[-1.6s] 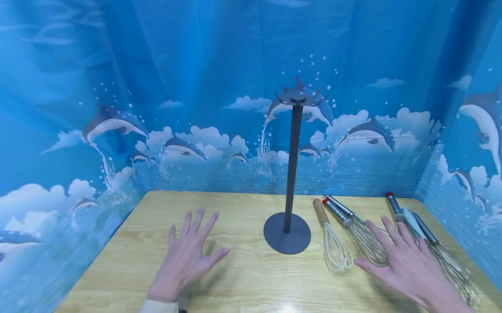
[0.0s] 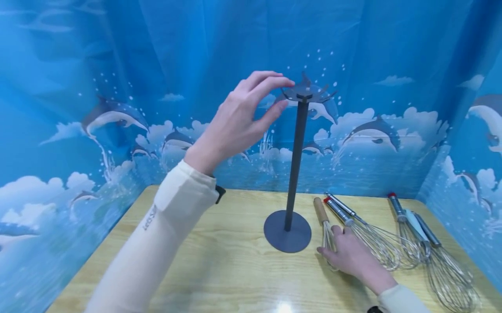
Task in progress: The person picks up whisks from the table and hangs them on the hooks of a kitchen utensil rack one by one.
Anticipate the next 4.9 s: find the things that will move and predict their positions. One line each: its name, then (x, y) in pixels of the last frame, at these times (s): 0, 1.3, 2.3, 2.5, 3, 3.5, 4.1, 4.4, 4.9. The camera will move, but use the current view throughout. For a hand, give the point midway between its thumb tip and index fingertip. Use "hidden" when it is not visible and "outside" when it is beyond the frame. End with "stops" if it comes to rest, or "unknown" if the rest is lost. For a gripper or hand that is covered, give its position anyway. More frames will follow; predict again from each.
wooden-handled whisk: (327, 226) (349, 174) (355, 140) (349, 142) (334, 137) stops
red-capped steel whisk: (352, 225) (352, 225) (352, 225) (352, 225) (352, 225) (352, 225) (351, 223) (350, 227) (359, 204)
left hand: (289, 96) (299, 101) (302, 101) stops
right hand: (326, 238) (354, 193) (353, 166) (346, 169) (345, 172) (352, 217) (351, 237) (349, 235) (364, 215)

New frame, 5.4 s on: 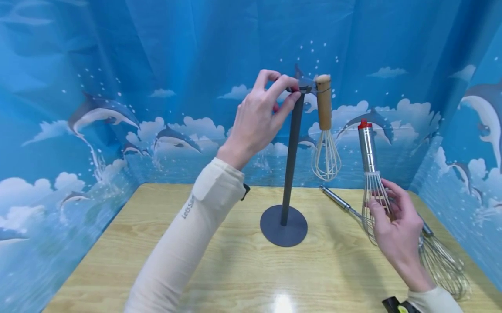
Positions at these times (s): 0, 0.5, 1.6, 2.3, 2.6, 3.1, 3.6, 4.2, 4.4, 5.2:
red-capped steel whisk: (372, 174) (360, 149) (343, 152) (338, 151) (337, 149) (329, 149) (314, 137) stops
left hand: (300, 94) (300, 94) (297, 93) (296, 90) (298, 90) (301, 91) (303, 91) (312, 90) (313, 90) (302, 85)
right hand: (377, 190) (366, 168) (349, 167) (341, 165) (340, 163) (328, 165) (342, 175) (361, 215) (363, 221) (366, 226)

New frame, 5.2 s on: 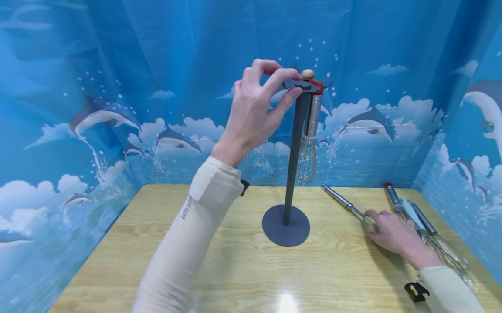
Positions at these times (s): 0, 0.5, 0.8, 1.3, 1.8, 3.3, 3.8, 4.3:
slim-necked steel whisk: (360, 214) (359, 215) (358, 216) (358, 219) (355, 220) (371, 180) (374, 171) (366, 163)
right hand: (368, 224) (366, 226) (365, 225) (362, 225) (360, 227) (372, 193) (375, 186) (369, 177)

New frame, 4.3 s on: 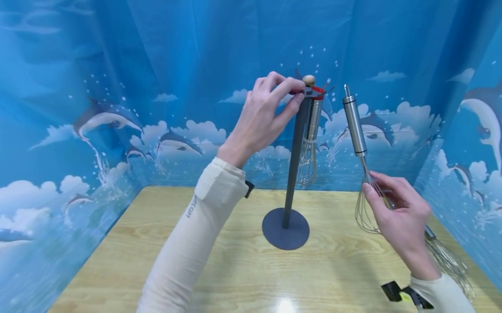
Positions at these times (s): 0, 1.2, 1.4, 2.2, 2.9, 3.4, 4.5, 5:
slim-necked steel whisk: (365, 165) (342, 163) (336, 165) (309, 154) stops
red-capped steel whisk: (395, 211) (395, 211) (395, 211) (395, 211) (395, 211) (392, 211) hidden (382, 217)
left hand: (304, 95) (304, 94) (305, 94) (304, 94) (305, 94) (309, 94) (314, 95) (298, 90)
right hand: (368, 180) (345, 180) (337, 180) (325, 189) (379, 207) (389, 222) unknown

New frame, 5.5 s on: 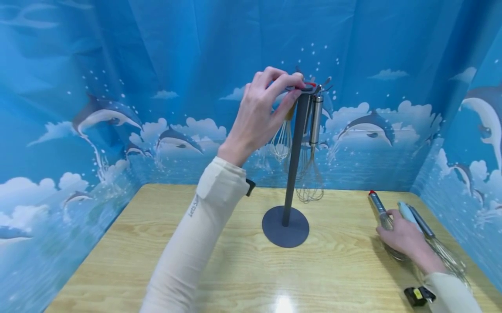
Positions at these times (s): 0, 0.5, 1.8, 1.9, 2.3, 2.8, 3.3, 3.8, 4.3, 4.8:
red-capped steel whisk: (384, 217) (384, 202) (375, 159) (373, 156) (367, 149) (359, 145) (352, 143) (345, 145) (340, 146) (323, 148)
left hand: (301, 89) (304, 93) (310, 95) stops
right hand: (382, 218) (382, 210) (377, 175) (376, 173) (369, 166) (362, 159) (355, 157) (349, 159) (342, 160) (323, 169)

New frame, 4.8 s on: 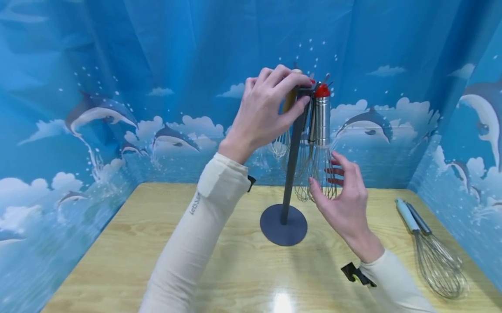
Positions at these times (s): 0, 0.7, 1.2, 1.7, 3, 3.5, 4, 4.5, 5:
large steel whisk with hanging loop: (428, 232) (428, 232) (428, 232) hidden (430, 234) (428, 224) (426, 214) (423, 202) (401, 186)
left hand: (308, 90) (299, 88) (300, 88) (299, 88) (297, 89) (297, 90) (298, 90) (298, 89) (302, 90)
right hand: (321, 167) (317, 172) (365, 193) (415, 199) (421, 229) unknown

